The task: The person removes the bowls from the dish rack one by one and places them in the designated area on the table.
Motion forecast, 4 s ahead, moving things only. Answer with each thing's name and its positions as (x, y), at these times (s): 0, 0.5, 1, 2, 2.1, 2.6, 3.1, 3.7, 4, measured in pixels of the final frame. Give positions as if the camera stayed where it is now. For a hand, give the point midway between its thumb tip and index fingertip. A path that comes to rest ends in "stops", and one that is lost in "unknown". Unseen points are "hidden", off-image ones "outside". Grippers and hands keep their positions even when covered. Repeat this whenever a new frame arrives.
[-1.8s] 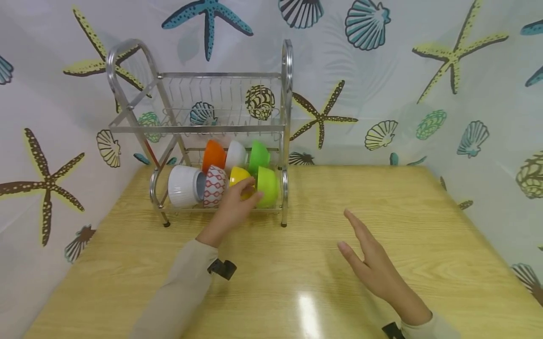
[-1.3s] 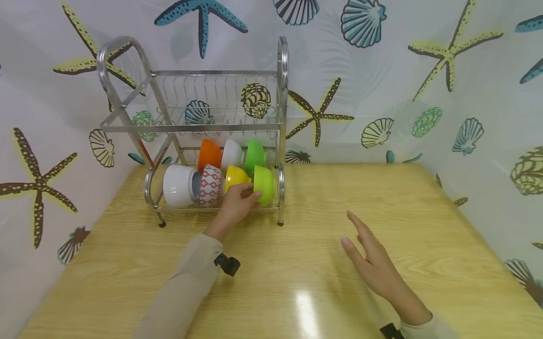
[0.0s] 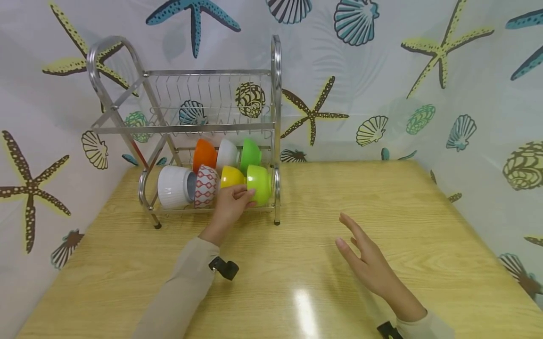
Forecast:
lime green bowl: (260, 186) (257, 184) (253, 183) (266, 204) (268, 208) (281, 230) (295, 239) (298, 247) (299, 252)
left hand: (256, 187) (253, 186) (249, 186) (259, 209) (261, 212) (274, 235) (287, 251) (284, 260) (285, 264)
right hand: (338, 225) (337, 227) (338, 229) (335, 231) (335, 232) (332, 236) (330, 237) (323, 248) (314, 268)

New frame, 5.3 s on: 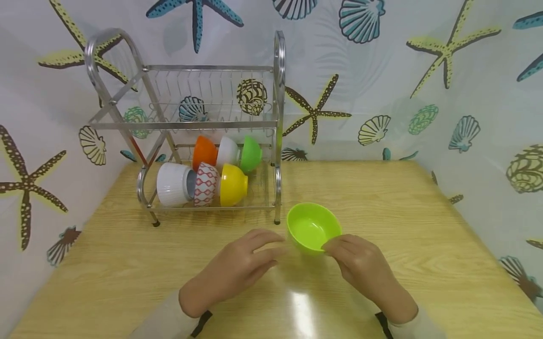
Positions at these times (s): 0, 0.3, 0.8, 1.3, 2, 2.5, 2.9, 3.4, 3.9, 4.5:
lime green bowl: (314, 228) (323, 214) (340, 204) (335, 200) stops
left hand: (283, 253) (274, 248) (268, 245) (266, 246) (263, 249) (263, 248) (264, 249) (267, 249) (261, 233) (236, 189)
right hand: (325, 248) (331, 231) (344, 220) (339, 213) (337, 212) (336, 214) (334, 210) (330, 220) (331, 235) (329, 248)

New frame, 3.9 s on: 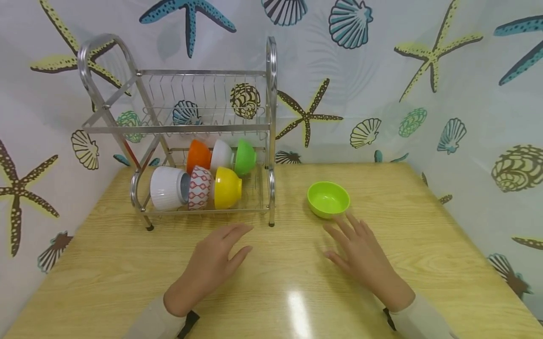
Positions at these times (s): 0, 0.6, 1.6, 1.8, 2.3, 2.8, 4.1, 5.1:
left hand: (255, 234) (230, 191) (226, 187) (226, 189) (226, 190) (227, 190) (227, 189) (224, 185)
right hand: (324, 236) (323, 248) (324, 252) (324, 251) (324, 250) (327, 249) (327, 252) (325, 253)

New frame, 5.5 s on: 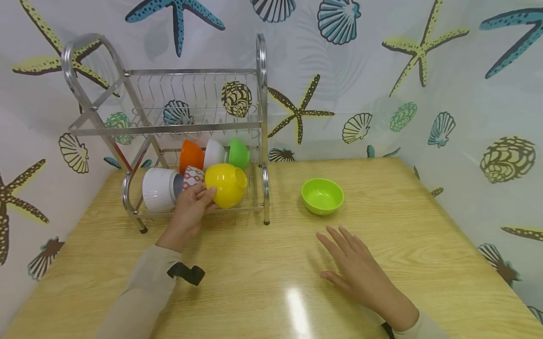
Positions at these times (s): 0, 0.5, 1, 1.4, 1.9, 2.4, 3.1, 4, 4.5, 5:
yellow bowl: (227, 186) (229, 184) (228, 186) (227, 190) (234, 199) (237, 208) (248, 219) (269, 236) (282, 245) (285, 250)
left hand: (220, 184) (222, 184) (221, 185) (219, 189) (226, 205) (229, 214) (238, 228) (256, 258) (267, 265) (272, 269)

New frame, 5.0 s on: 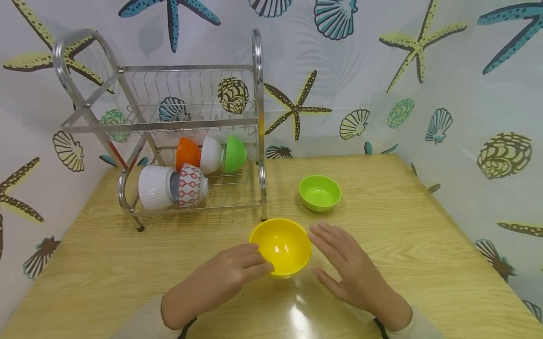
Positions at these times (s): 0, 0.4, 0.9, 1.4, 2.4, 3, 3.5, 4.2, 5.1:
yellow bowl: (282, 248) (285, 250) (287, 252) (290, 254) (290, 250) (293, 242) (303, 222) (325, 188) (322, 187)
left hand: (269, 266) (274, 270) (275, 272) (277, 276) (278, 270) (276, 258) (266, 241) (252, 235) (237, 232)
right hand: (311, 249) (301, 270) (299, 274) (303, 275) (307, 270) (310, 259) (316, 243) (329, 207) (325, 198)

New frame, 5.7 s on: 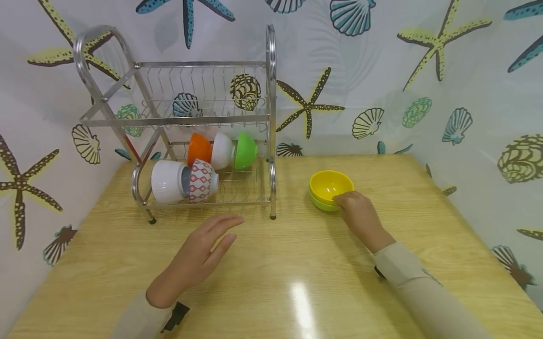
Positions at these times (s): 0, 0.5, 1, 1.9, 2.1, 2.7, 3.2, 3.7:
left hand: (243, 225) (245, 227) (249, 228) (230, 197) (222, 190) (210, 178) (202, 177) (203, 179)
right hand: (334, 201) (333, 201) (331, 208) (328, 231) (328, 232) (331, 238) (331, 243) (331, 244)

